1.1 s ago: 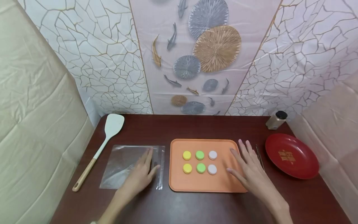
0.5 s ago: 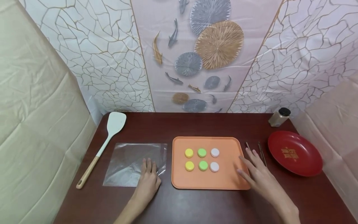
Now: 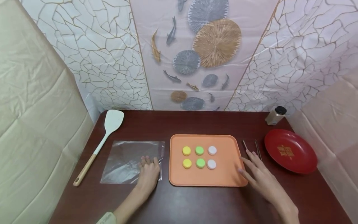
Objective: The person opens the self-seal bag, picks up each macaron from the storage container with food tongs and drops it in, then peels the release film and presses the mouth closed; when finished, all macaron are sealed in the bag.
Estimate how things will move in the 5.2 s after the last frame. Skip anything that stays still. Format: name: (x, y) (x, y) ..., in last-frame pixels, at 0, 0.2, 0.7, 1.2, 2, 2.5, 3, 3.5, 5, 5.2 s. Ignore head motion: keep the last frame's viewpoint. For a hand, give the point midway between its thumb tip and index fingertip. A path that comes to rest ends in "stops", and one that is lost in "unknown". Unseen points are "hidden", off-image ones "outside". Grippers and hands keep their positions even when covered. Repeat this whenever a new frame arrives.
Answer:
metal food tongs: (255, 152) (255, 152) (255, 152) (255, 152) (255, 152) (255, 152) (255, 152) (260, 160) (261, 159) (257, 157)
right hand: (241, 165) (244, 167) (246, 168) (248, 169) (247, 172) (255, 169) (260, 173) (257, 173) (264, 170) (261, 165)

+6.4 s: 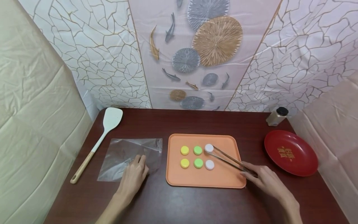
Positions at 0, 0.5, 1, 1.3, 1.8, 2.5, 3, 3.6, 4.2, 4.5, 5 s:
metal food tongs: (233, 162) (204, 160) (177, 163) (167, 164) (154, 162) (141, 160) (141, 159) (161, 161) (207, 162) (233, 169) (239, 177)
pale lilac macaron: (209, 148) (180, 151) (155, 158) (146, 159) (133, 157) (122, 158) stops
right hand: (241, 168) (216, 168) (192, 169) (181, 170) (167, 164) (156, 164) (155, 164) (177, 164) (222, 172) (246, 179) (251, 186)

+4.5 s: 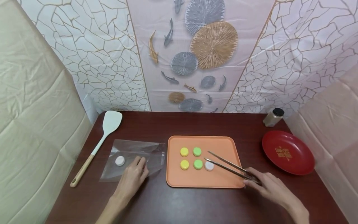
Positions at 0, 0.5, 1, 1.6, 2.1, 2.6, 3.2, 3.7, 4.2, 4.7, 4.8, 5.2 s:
metal food tongs: (232, 169) (238, 176) (236, 174) (227, 166) (197, 158) (178, 157) (159, 154) (151, 153) (141, 152) (148, 154) (153, 155) (189, 160)
pale lilac macaron: (209, 166) (209, 166) (209, 163) (199, 156) (171, 153) (154, 154) (138, 150) (132, 149) (123, 148) stops
right hand: (245, 179) (250, 185) (248, 183) (240, 175) (211, 165) (191, 162) (174, 157) (164, 155) (157, 155) (161, 157) (164, 159) (202, 166)

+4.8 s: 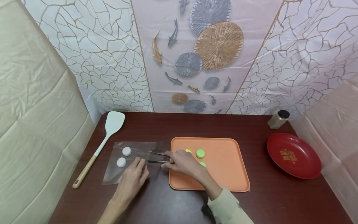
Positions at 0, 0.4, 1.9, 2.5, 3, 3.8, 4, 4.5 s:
metal food tongs: (156, 157) (193, 162) (226, 174) (198, 166) (176, 165) (155, 163) (154, 164) (166, 162)
green macaron: (204, 164) (204, 164) (200, 165) (174, 159) (153, 160) (134, 160) stops
right hand: (167, 160) (205, 168) (237, 180) (211, 170) (189, 168) (169, 166) (166, 166) (181, 167)

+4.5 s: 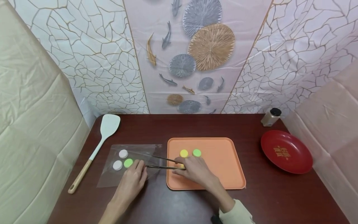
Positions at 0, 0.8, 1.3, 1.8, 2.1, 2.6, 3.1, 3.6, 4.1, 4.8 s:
metal food tongs: (162, 163) (210, 160) (221, 161) (220, 164) (215, 163) (192, 165) (176, 165) (163, 160) (153, 159) (157, 158)
green macaron: (197, 153) (197, 153) (197, 153) (196, 154) (191, 153) (166, 158) (151, 159) (142, 153) (133, 152) (132, 152)
right hand: (178, 167) (221, 166) (232, 168) (230, 170) (225, 169) (205, 170) (188, 169) (175, 165) (165, 161) (172, 163)

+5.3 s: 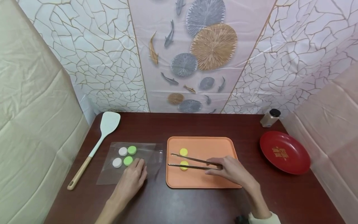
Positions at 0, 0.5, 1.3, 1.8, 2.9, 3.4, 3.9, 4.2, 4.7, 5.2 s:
metal food tongs: (196, 163) (211, 171) (204, 166) (177, 164) (160, 164) (191, 159) (206, 162) (206, 161) (199, 163) (171, 160)
yellow macaron: (184, 166) (184, 166) (177, 160) (153, 162) (137, 160) stops
yellow macaron: (183, 152) (183, 152) (183, 152) (183, 152) (183, 152) (183, 152) (183, 152) (183, 153) (175, 154) (148, 155)
right hand: (209, 168) (222, 174) (215, 168) (191, 167) (173, 166) (203, 164) (218, 168) (217, 169) (210, 168) (184, 165)

